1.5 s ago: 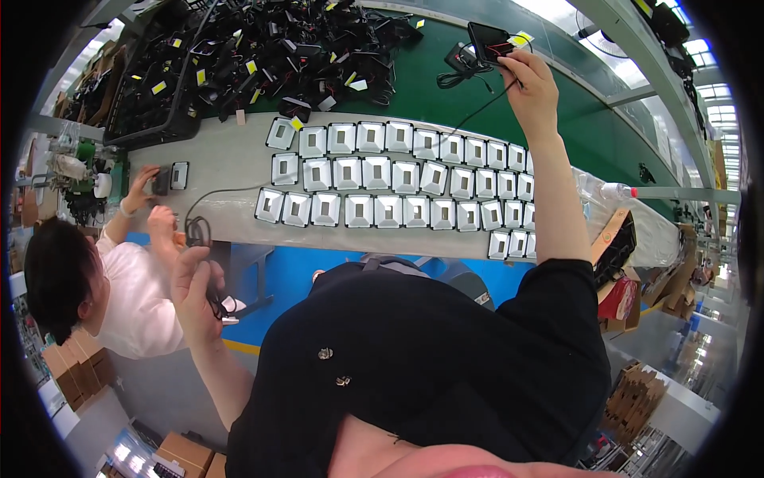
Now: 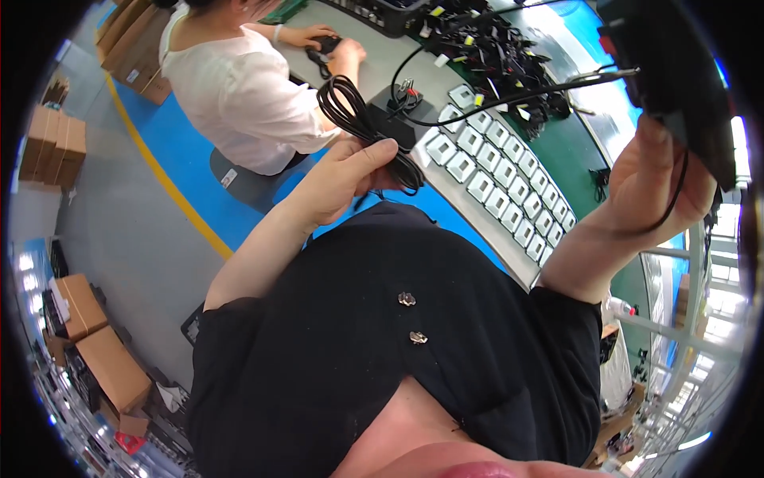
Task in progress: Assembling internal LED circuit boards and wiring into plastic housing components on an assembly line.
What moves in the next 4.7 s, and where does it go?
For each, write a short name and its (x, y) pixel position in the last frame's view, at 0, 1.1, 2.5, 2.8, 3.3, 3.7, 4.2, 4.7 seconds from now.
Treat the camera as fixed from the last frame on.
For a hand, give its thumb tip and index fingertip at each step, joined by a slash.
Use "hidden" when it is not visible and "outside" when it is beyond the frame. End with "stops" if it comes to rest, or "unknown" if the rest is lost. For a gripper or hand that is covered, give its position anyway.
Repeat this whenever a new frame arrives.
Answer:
black LED housing with cable: (674, 84) (319, 192) (376, 228) (403, 132) (319, 138) (294, 136) (316, 122) (332, 89)
left hand: (390, 145)/(407, 150) (324, 119)/(329, 104) (319, 82)/(331, 65) (262, 91)/(288, 76) (302, 123)/(317, 99) (284, 128)/(297, 96) (321, 128)/(314, 82) (344, 87)/(322, 68)
right hand: (638, 108)/(673, 95) (399, 196)/(379, 188) (445, 229)/(430, 224) (458, 163)/(446, 146) (395, 168)/(363, 157) (449, 142)/(425, 122) (392, 131)/(387, 104) (407, 126)/(404, 102)

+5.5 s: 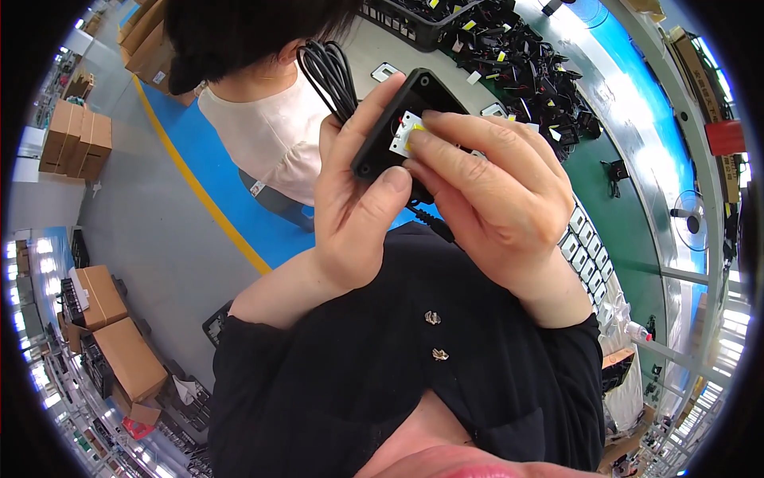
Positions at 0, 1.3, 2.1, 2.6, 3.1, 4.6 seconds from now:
black LED housing with cable: (412, 134) (411, 152) (480, 108) (120, 221) (32, 312) (429, 50)
left hand: (400, 173)/(386, 84) (388, 157)/(376, 106) (415, 73)/(422, 41) unknown
right hand: (430, 166)/(429, 138) (422, 156)/(413, 133) (439, 208)/(425, 138) (432, 219)/(434, 217) (444, 194)/(449, 209) (439, 56)/(437, 60)

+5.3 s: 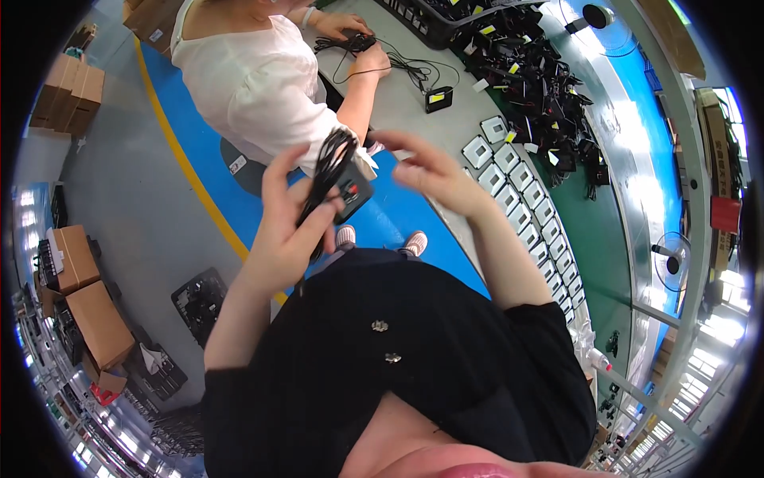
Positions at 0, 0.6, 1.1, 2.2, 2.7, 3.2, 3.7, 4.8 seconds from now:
black LED housing with cable: (346, 191) (424, 173) (406, 237) (410, 170) (390, 150) (383, 144) (401, 137) (434, 181)
left hand: (330, 207)/(310, 149) (382, 156)/(417, 142) (368, 143)/(383, 129) (403, 173)/(420, 121) (393, 164)/(389, 96) (385, 131)/(401, 103) (418, 129)/(402, 82) (430, 207)/(448, 130)
right hand: (394, 173)/(380, 139) (434, 203)/(457, 120) (424, 207)/(403, 222) (488, 167)/(487, 140) (428, 216)/(441, 200) (449, 191)/(446, 186) (451, 195)/(455, 179) (444, 209)/(437, 187)

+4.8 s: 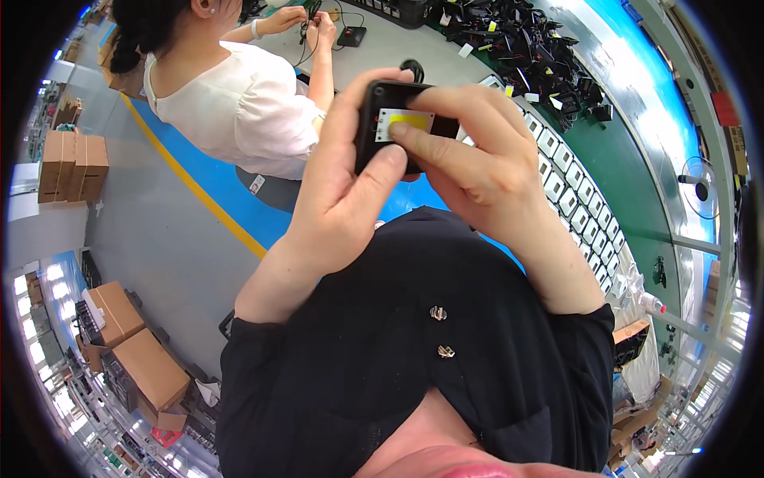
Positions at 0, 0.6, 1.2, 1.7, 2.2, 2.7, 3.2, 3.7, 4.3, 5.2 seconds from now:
black LED housing with cable: (406, 128) (409, 133) (429, 145) (436, 144) (413, 140) (458, 121) (439, 163) outside hidden hidden
black LED housing with cable: hidden hidden hidden hidden hidden hidden hidden hidden (593, 115) (630, 106)
left hand: (404, 149)/(402, 78) (402, 137)/(381, 87) (428, 148)/(438, 85) (440, 162)/(432, 97) (392, 131)/(404, 96) (457, 150)/(440, 65) (398, 191)/(398, 128) (329, 184)/(329, 159) (441, 188)/(437, 177) (538, 103)/(538, 84)
right hand: (431, 156)/(411, 132) (422, 131)/(410, 121) (440, 133)/(435, 124) (438, 131)/(419, 93) (410, 126)/(393, 101) (482, 91)/(438, 78) (450, 137)/(438, 137) outside (591, 122)/(595, 118) (640, 140)/(644, 128)

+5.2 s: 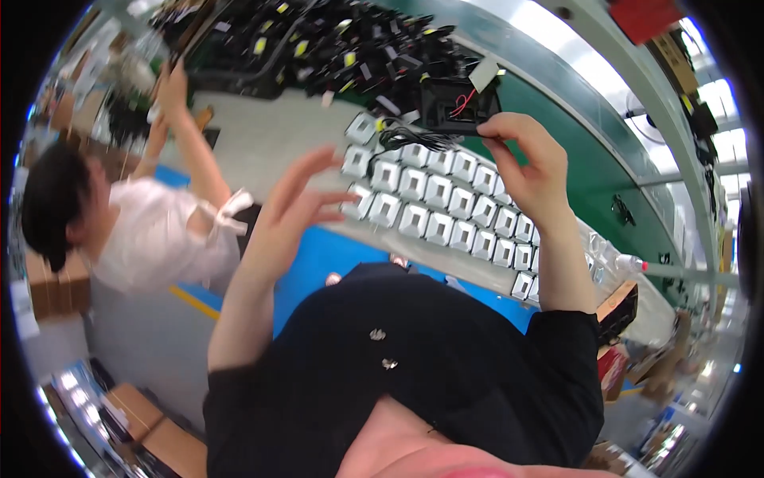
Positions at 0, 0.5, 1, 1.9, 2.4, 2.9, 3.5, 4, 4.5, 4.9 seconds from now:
black LED housing with cable: (460, 105) (233, 224) (185, 253) (188, 288) (193, 299) (188, 304) (199, 274) (230, 55) hidden hidden
left hand: (311, 189)/(327, 153) (189, 223)/(218, 182) (159, 255)/(168, 221) (181, 315)/(168, 243) (192, 331)/(161, 258) (186, 306)/(155, 264) (196, 282)/(170, 267) (223, 298)/(216, 268) (242, 301)/(239, 283) (286, 302)/(282, 288)
right hand: (493, 139)/(488, 124) (276, 251)/(249, 211) (232, 235)/(203, 236) (224, 291)/(189, 298) (235, 302)/(195, 302) (222, 314)/(199, 294) (206, 266)/(216, 259) (238, 59)/(238, 67) (458, 118)/(458, 111) (471, 113)/(464, 103)

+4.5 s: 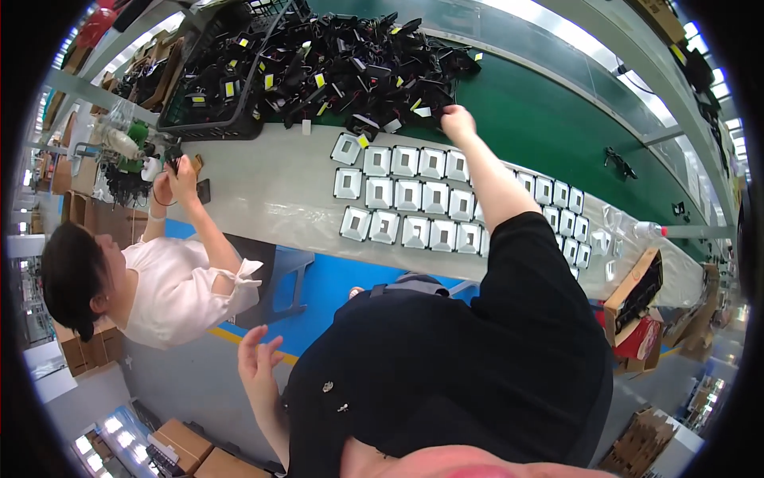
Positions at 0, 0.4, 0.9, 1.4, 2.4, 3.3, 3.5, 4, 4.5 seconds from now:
black LED housing with cable: (466, 66) (466, 66) (510, 96) (507, 98) (493, 88) (493, 88) (493, 88) (493, 88) hidden
black LED housing with cable: hidden hidden (462, 113) (453, 115) (454, 115) (327, 183) (297, 260) (245, 276) (240, 285)
left hand: (264, 344)/(259, 327) (303, 339)/(298, 326) (310, 313)/(307, 300) (320, 312)/(315, 298) (330, 305)/(323, 292) (261, 245)/(304, 193) (226, 332)/(242, 307) (186, 351)/(181, 316) (187, 360)/(179, 321)
right hand: (443, 117)/(442, 108) (457, 107)/(448, 97) (506, 129)/(515, 131) (498, 105)/(510, 112) (479, 102)/(485, 113) (350, 144)/(361, 172) (263, 254)/(276, 270) (226, 366)/(186, 349) (220, 343)/(198, 346)

